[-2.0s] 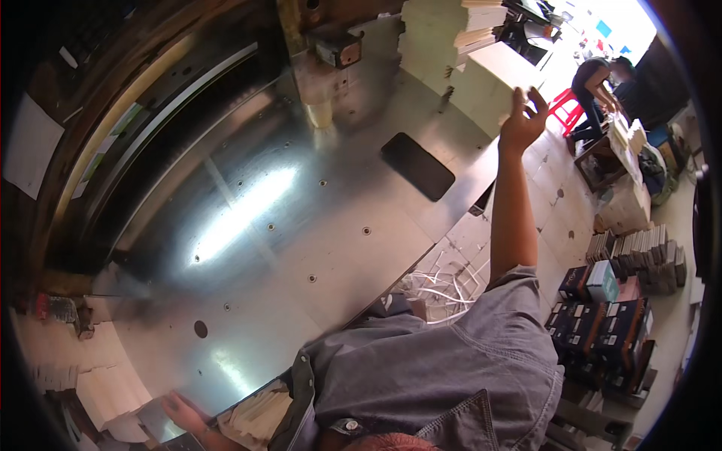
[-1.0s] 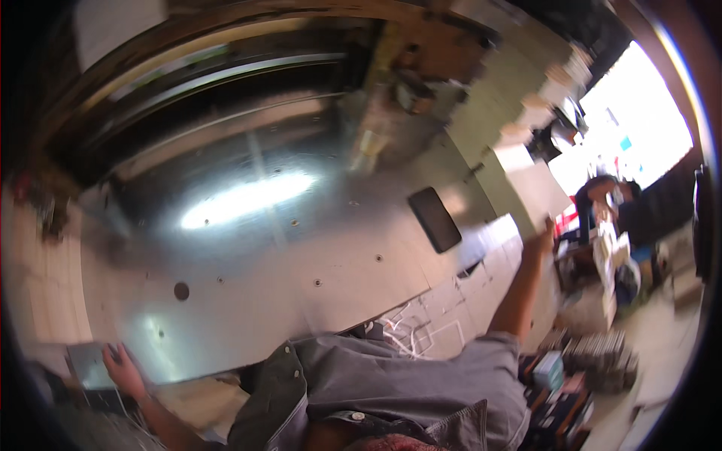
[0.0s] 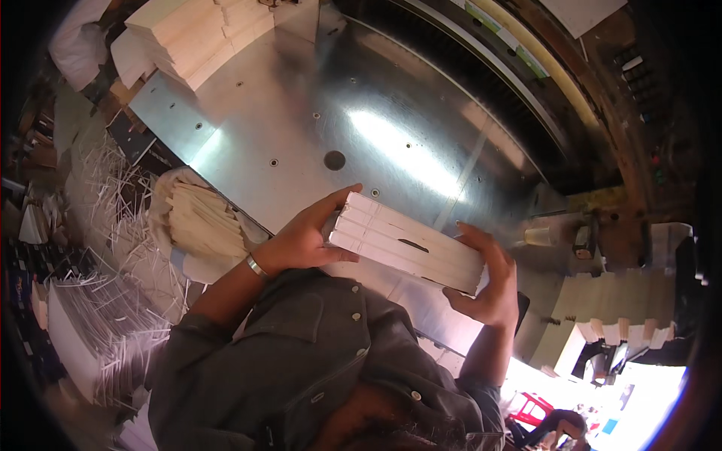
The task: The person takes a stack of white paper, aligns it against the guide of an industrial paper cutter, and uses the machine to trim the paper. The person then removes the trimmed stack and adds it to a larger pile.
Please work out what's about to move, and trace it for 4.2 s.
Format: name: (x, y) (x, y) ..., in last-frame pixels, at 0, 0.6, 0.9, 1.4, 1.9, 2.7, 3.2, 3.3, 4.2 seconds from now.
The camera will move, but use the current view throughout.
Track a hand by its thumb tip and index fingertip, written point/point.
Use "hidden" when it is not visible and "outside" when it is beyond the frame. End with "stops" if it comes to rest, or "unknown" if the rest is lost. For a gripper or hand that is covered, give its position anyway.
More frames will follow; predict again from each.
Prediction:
stack of white paper: (406, 244) (397, 241) (374, 246) (383, 238) (375, 247) (390, 241) (389, 242) (385, 242) (428, 205)
left hand: (358, 259)/(361, 195) (357, 256)/(363, 232) (331, 247)/(339, 226) (308, 228)/(336, 171) (303, 229)/(316, 198) (354, 259)/(351, 198) (353, 260)/(354, 204) (343, 259)/(350, 210) (373, 211)/(374, 180)
right hand: (451, 289)/(459, 235) (413, 279)/(423, 265) (397, 279)/(418, 258) (415, 283)/(435, 249) (397, 295)/(418, 264) (411, 292)/(426, 265) (410, 287)/(415, 273) (409, 286)/(415, 271) (442, 267)/(454, 250)

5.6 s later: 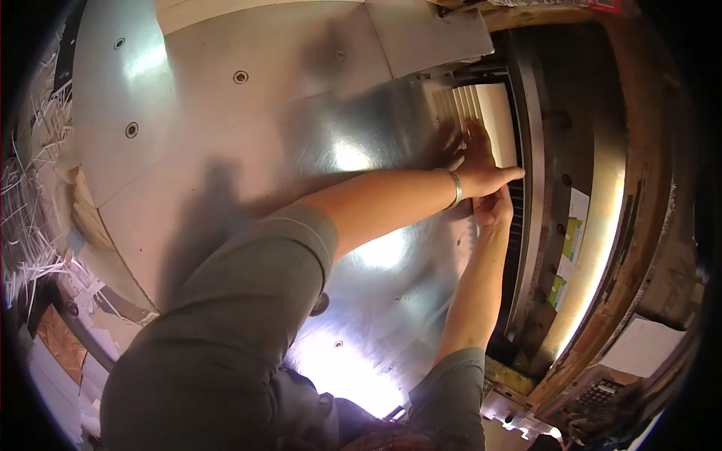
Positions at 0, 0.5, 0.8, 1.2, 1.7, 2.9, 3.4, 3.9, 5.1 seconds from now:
stack of white paper: (486, 124) (479, 123) (481, 124) (486, 126) (484, 143) stops
stack of white paper: (419, 446) (419, 446) (419, 446) (419, 446) (419, 446) (419, 446) (417, 447) outside outside
left hand: (518, 174)/(471, 122) (511, 173)/(469, 119) (512, 171)/(470, 119) (514, 169)/(483, 132) (484, 133)/(480, 120) (364, 230)/(382, 191) (363, 233)/(382, 199) (360, 232)/(381, 201) (355, 240)/(379, 210)
right hand: (498, 179)/(486, 170) (497, 175)/(485, 170) (505, 178)/(488, 173) (355, 294)/(409, 254) (337, 279)/(394, 244) (419, 407)/(435, 407) (419, 422)/(429, 431) (424, 430)/(431, 440) outside

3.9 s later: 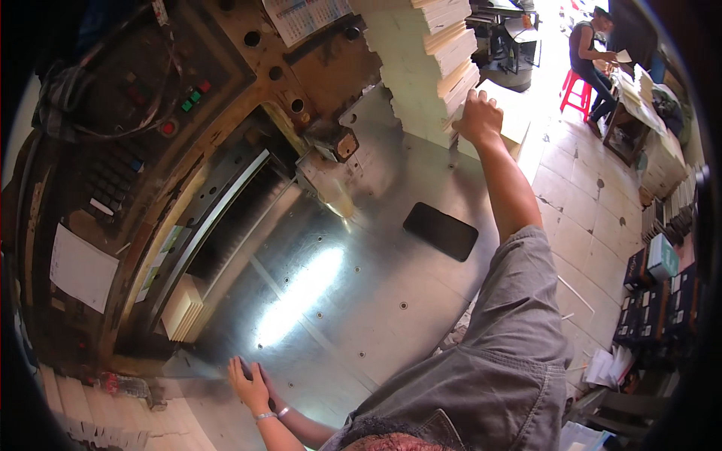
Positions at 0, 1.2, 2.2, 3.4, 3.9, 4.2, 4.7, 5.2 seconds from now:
stack of white paper: (500, 117) (482, 147) (312, 338) (310, 335) (302, 354) (287, 371) (302, 387) (312, 394)
left hand: (254, 366)/(237, 359) (259, 366)/(241, 358) outside outside/(217, 439) (303, 373)/(270, 371) (296, 410)/(240, 367) (297, 427)/(259, 400) (297, 436)/(257, 398)
right hand: (461, 125)/(474, 100) (491, 168)/(504, 125) (352, 361)/(317, 354) (353, 368)/(316, 354) (344, 406)/(309, 382) (315, 358)/(288, 306) (333, 369)/(318, 327) (347, 383)/(332, 340)

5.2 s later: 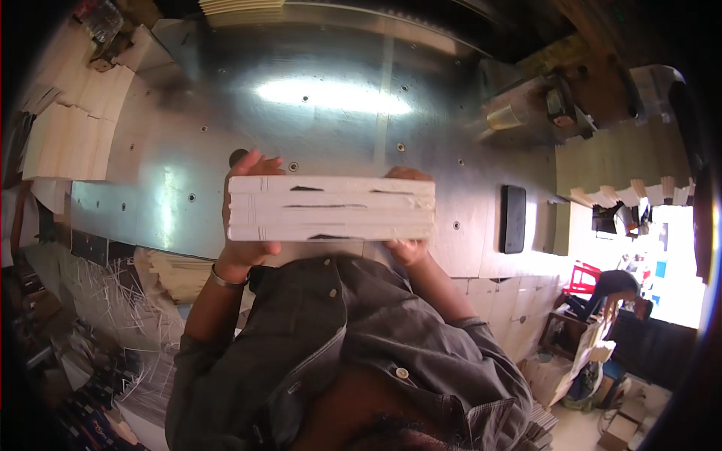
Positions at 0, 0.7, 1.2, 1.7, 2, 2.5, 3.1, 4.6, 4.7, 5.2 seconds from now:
stack of white paper: (331, 209) (333, 204) (334, 208) (372, 194) (386, 168) (347, 166) (359, 177) (335, 203) (334, 197) (331, 207)
left hand: (282, 250)/(256, 149) (298, 241)/(273, 172) (305, 247)/(274, 169) (304, 227)/(278, 165) (310, 205)/(276, 159) (309, 198)/(268, 137) (314, 207)/(283, 158) (306, 223)/(277, 168) (304, 227)/(282, 178) (296, 229)/(286, 198)
right hand: (380, 238)/(397, 182) (405, 243)/(437, 211) (394, 258)/(412, 220) (568, 244)/(559, 209) (549, 200)/(553, 175) (461, 200)/(428, 153) (391, 205)/(412, 184) (358, 228)/(382, 192) (357, 228)/(382, 191) (358, 235)/(382, 193)

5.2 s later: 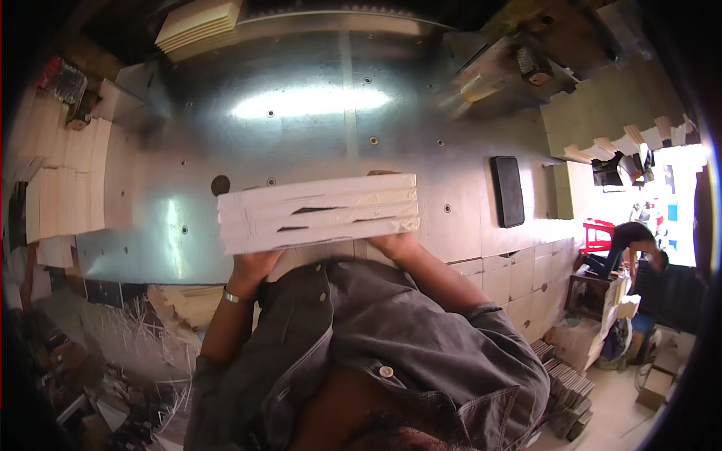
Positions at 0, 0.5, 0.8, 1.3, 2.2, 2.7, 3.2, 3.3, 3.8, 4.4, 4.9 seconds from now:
stack of white paper: (318, 213) (335, 205) (334, 199) (331, 193) (345, 185) (339, 185) (340, 181) (340, 181) (339, 181) (359, 157) (377, 138)
left hand: (289, 240)/(273, 213) (292, 235)/(285, 210) (295, 232)/(290, 206) (302, 228)/(295, 202) (295, 223)/(278, 187) (288, 227)/(272, 189) (289, 225)/(271, 187) (288, 226)/(271, 188) (286, 226)/(268, 191) (307, 217)/(290, 181) (338, 159)/(320, 163)
right hand: (350, 235)/(367, 189) (374, 225)/(368, 208) (367, 217)/(364, 204) (357, 213)/(361, 192) (365, 214)/(359, 189) (360, 218)/(354, 192) (366, 218)/(363, 191) (368, 218)/(366, 192) (370, 214)/(370, 186) (414, 201)/(416, 177) (440, 170)/(437, 179)

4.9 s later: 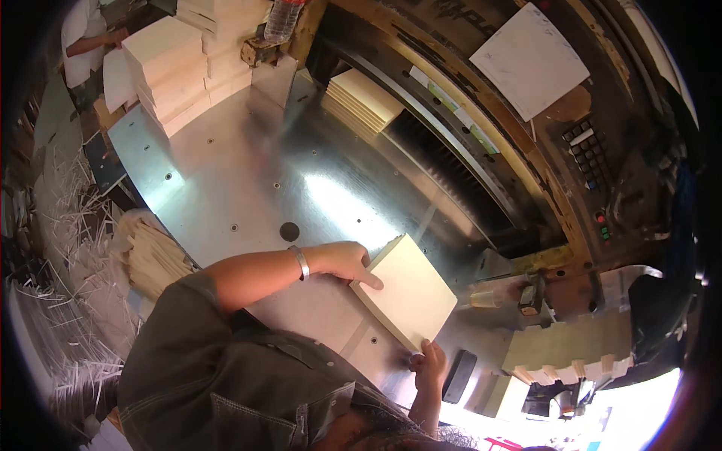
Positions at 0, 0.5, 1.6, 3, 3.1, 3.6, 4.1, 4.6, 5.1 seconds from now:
stack of white paper: (406, 292) (427, 208) (427, 145) (421, 147) (414, 146) (418, 146) (421, 146) (418, 150) (415, 149)
left hand: (378, 288)/(358, 279) (406, 188)/(378, 162) (443, 159)/(404, 137) (427, 153)/(401, 141) (422, 151)/(398, 142) (411, 138)/(416, 151) (412, 135)/(410, 151) (406, 142)/(395, 141) (344, 95)/(350, 103)
right hand: (427, 339)/(418, 343) (456, 248)/(454, 259) (461, 170)/(454, 176) (428, 176)/(454, 185) (427, 170)/(441, 180) (406, 156)/(425, 168) (404, 153)/(417, 160) stops

